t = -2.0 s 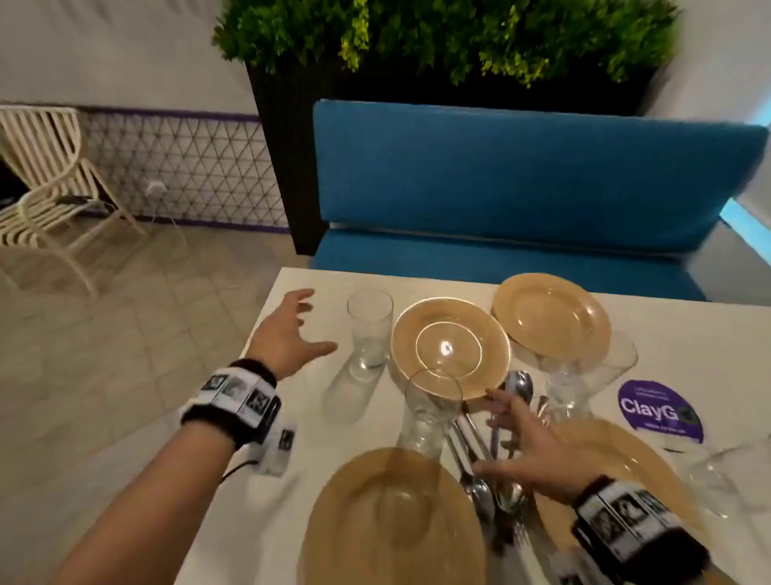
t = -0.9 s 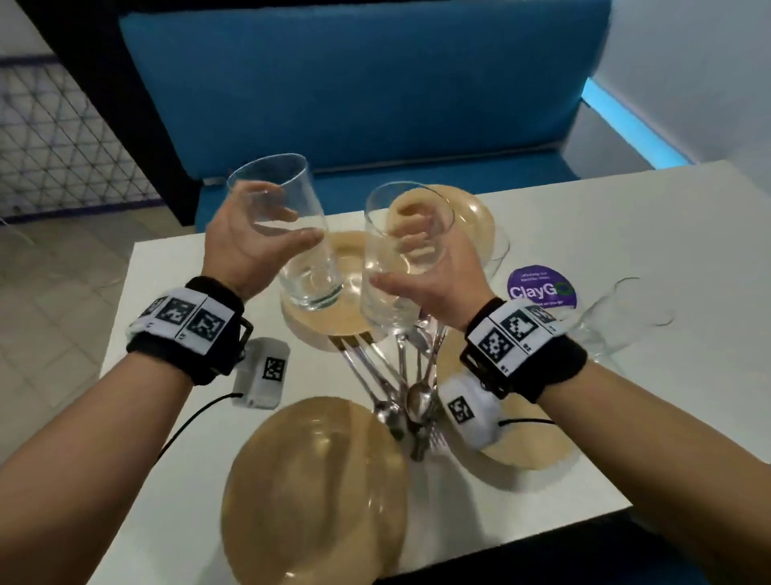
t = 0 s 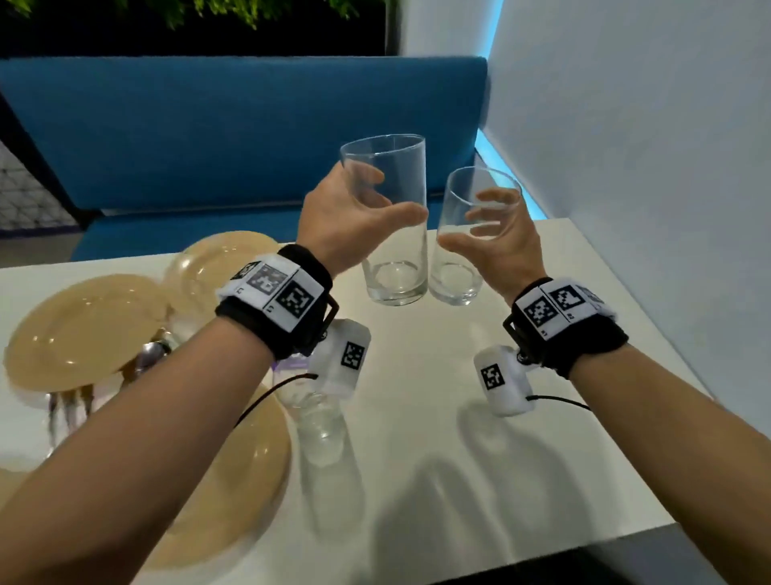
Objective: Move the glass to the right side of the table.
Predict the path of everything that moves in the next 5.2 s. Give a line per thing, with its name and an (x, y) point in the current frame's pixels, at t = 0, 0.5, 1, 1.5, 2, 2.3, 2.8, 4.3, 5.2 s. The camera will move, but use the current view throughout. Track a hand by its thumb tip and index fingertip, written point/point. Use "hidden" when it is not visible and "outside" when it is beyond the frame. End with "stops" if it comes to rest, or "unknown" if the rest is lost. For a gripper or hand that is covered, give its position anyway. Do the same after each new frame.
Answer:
clear drinking glass: (389, 221) (499, 258) (501, 254) (506, 245) stops
clear drinking glass: (470, 236) (551, 263) (555, 257) (543, 245) stops
clear drinking glass: (211, 330) (211, 330) (211, 330) (211, 330) (211, 330) (205, 330) (196, 329) (517, 284) (523, 274)
clear drinking glass: (313, 410) (313, 410) (313, 410) (313, 410) (313, 410) (313, 410) (314, 390) (581, 281) (564, 268)
left hand: (427, 207)/(387, 181) (532, 261)/(494, 234) (524, 262)/(495, 234) (531, 250)/(498, 224) (481, 229)/(440, 200) (269, 230)/(210, 187) (220, 326)/(154, 300) (550, 289)/(518, 255) (543, 287)/(500, 251)
right hand: (437, 234)/(477, 199) (534, 271)/(554, 239) (543, 261)/(560, 234) (535, 252)/(554, 225) (489, 261)/(519, 209) (345, 378)/(347, 281) (298, 423)/(303, 357) (566, 287)/(587, 255) (559, 285)/(589, 266)

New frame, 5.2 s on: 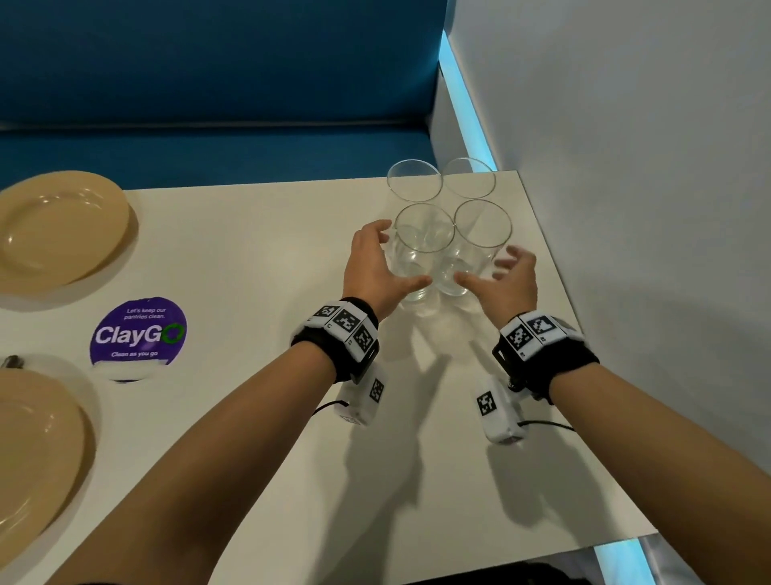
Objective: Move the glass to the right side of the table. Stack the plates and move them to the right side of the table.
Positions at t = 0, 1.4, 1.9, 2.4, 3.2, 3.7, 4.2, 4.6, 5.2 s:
tan plate: (27, 464) outside outside outside outside hidden hidden hidden hidden
tan plate: (54, 230) (54, 230) (54, 230) (54, 230) (54, 230) (54, 230) (26, 211) outside (157, 324)
left hand: (430, 275)/(386, 223) outside outside outside outside outside outside outside (50, 329)/(65, 305)
right hand: (454, 273)/(505, 246) outside outside outside outside outside (29, 269)/(22, 262) outside (212, 320)/(247, 296)

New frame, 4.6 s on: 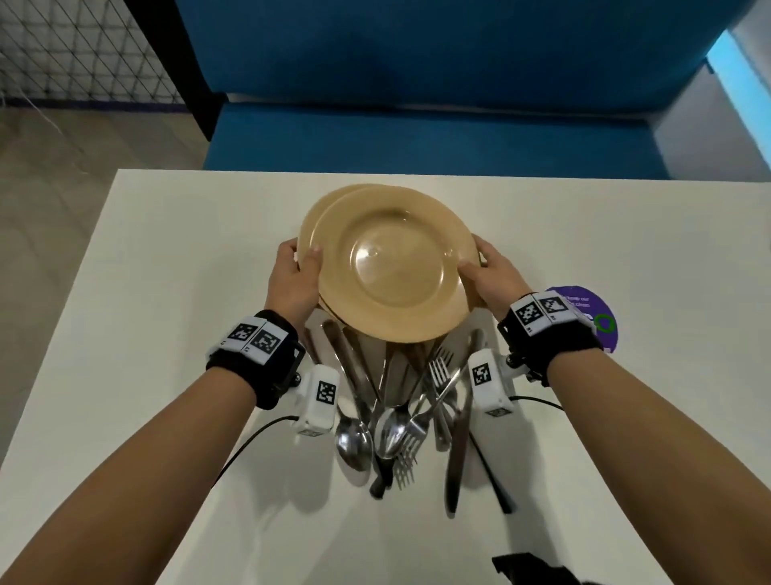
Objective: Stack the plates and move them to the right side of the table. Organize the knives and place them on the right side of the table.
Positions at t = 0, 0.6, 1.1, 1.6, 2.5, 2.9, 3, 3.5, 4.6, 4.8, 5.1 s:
tan plate: (395, 263) (672, 321) outside outside outside outside outside hidden hidden hidden hidden
silver table knife: (463, 428) (463, 428) (463, 428) (463, 428) (463, 428) (463, 428) (463, 428) (464, 419) (286, 328) (274, 342) (287, 332)
silver table knife: (355, 392) (355, 392) (355, 392) (355, 392) (355, 392) (355, 392) (355, 392) (355, 392) (355, 392) (340, 385) (338, 387)
left hand: (314, 239)/(313, 239) (617, 316)/(594, 292) outside/(735, 351) outside outside (714, 351)/(686, 333) (644, 349)/(618, 331) (441, 389)/(436, 377) (287, 357)/(301, 357) (272, 369)/(287, 372) (282, 360)/(296, 366)
right hand: (457, 264)/(463, 234) (723, 320)/(731, 298) outside outside outside outside (740, 351)/(725, 324) (474, 392)/(454, 375) (354, 362)/(356, 353) (332, 377)/(345, 367) (327, 378)/(349, 372)

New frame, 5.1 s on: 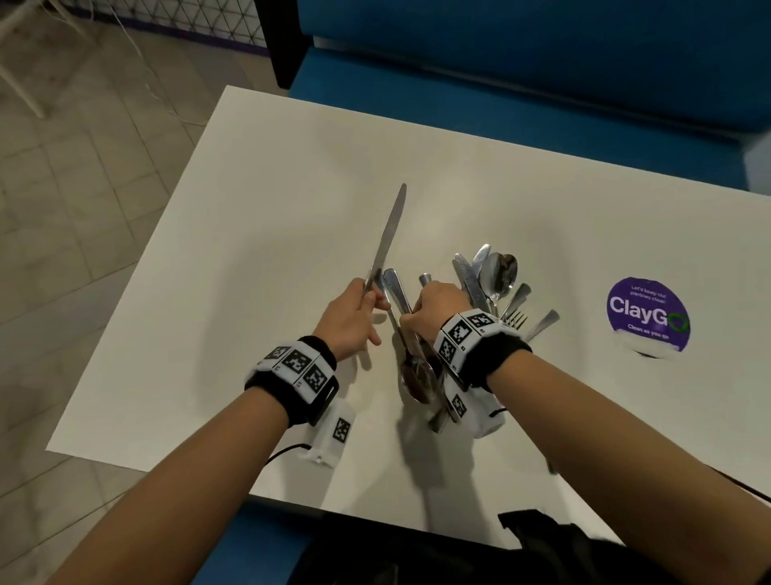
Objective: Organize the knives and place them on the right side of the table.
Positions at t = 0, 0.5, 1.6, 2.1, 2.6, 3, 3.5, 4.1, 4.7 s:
silver table knife: (379, 263) (384, 262) (421, 231) (425, 245) (442, 268) (440, 259) (417, 254) (415, 258) (460, 264)
silver table knife: (408, 328) (421, 307) (415, 228) (419, 245) (446, 271) (445, 262) (419, 257) (418, 261) (465, 267)
silver table knife: (472, 287) hidden (479, 320) (487, 336) (488, 269) (451, 270) (424, 260) (422, 263) (464, 269)
silver table knife: (463, 317) (463, 317) (463, 317) (463, 317) (463, 317) (459, 313) (453, 308) (479, 239) (473, 277)
left hand: (370, 288)/(380, 296) (374, 290)/(385, 300) (422, 245)/(424, 266) (427, 258)/(431, 278) (447, 290)/(449, 297) (452, 271)/(455, 285) (421, 273)/(427, 288) (422, 276)/(423, 292) (474, 273)/(484, 298)
right hand: (402, 316)/(420, 316) (408, 279)/(407, 278) (476, 317)/(495, 314) (486, 344)/(508, 331) (492, 274)/(489, 278) (456, 267)/(451, 270) (444, 311)/(466, 313) (462, 248)/(461, 245) (474, 273)/(472, 268)

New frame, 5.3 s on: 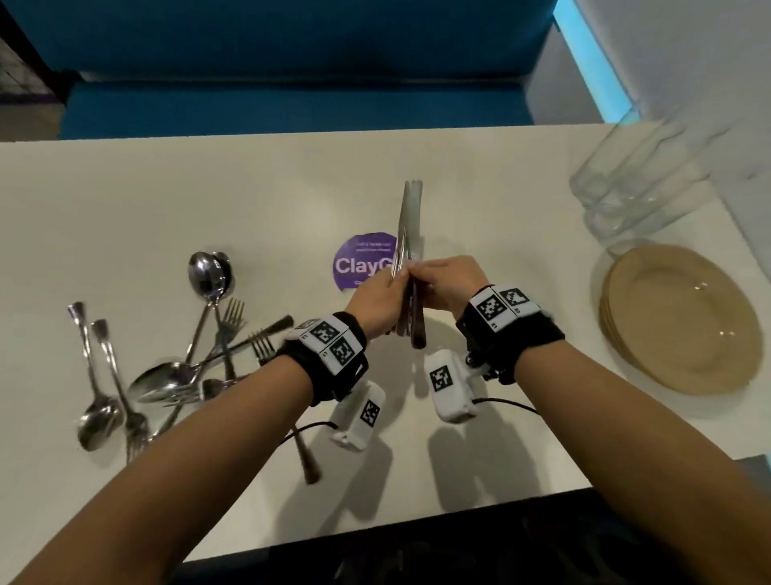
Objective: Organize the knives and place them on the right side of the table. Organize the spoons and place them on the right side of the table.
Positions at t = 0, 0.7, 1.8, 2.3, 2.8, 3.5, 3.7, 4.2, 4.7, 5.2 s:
silver table knife: (404, 263) (525, 247) (525, 262) (535, 259) (534, 264) (536, 256) stops
silver table knife: (408, 263) (533, 250) (539, 264) (541, 261) (539, 265) (541, 256) (541, 256) (542, 255) (547, 253) (549, 254)
silver table knife: (412, 263) (540, 251) (547, 264) (548, 261) (548, 261) (546, 254) (547, 255) (548, 255) (552, 253) (556, 253)
silver table knife: (416, 265) (555, 248) (558, 263) (554, 262) (553, 261) (554, 254) (554, 255) (557, 255) (558, 250) (565, 251)
left hand: (409, 260)/(412, 283) (547, 267)/(539, 277) (552, 283)/(534, 291) (562, 298)/(530, 296) (561, 286)/(530, 258) (564, 279)/(532, 254) (563, 281)/(531, 255) (555, 275)/(529, 254) (534, 272)/(513, 253) (277, 312)/(263, 294)
right hand: (404, 269)/(402, 276) (539, 260)/(546, 268) (554, 268)/(563, 263) (557, 267)/(563, 257) (553, 268)/(562, 255) (561, 264)/(564, 255) (565, 265)/(566, 259) (569, 260)/(570, 258) (554, 250)/(561, 243) (319, 296)/(316, 284)

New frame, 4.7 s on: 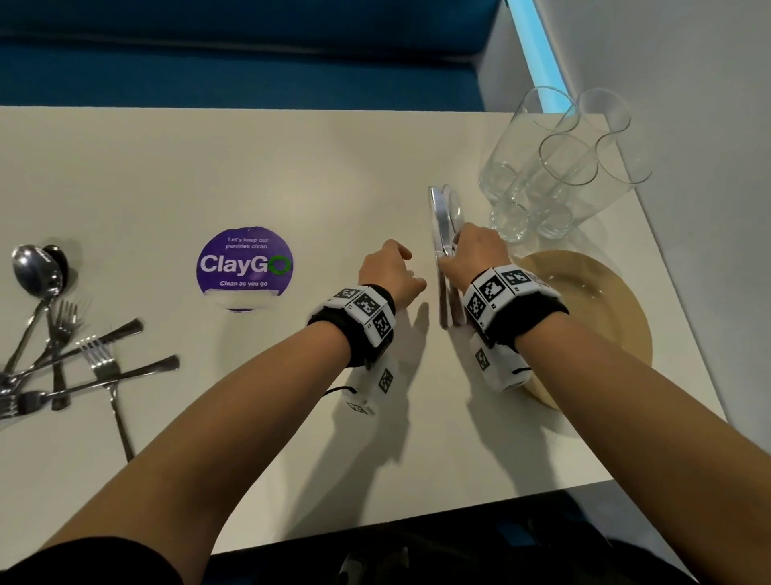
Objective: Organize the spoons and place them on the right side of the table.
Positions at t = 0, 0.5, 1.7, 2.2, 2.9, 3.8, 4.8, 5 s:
silver spoon: (60, 356) (60, 356) (58, 285) (61, 295) (45, 281) (16, 288) outside outside
silver spoon: (33, 314) (33, 314) (37, 319) (51, 321) outside outside outside outside
silver spoon: (55, 316) (55, 316) (55, 316) (55, 316) (49, 323) outside outside outside
left hand: (423, 277)/(407, 255) (100, 320)/(92, 298) outside outside outside outside outside outside
right hand: (446, 254)/(458, 246) (144, 304)/(151, 288) outside (23, 304)/(38, 309) (9, 319)/(58, 313) outside outside outside

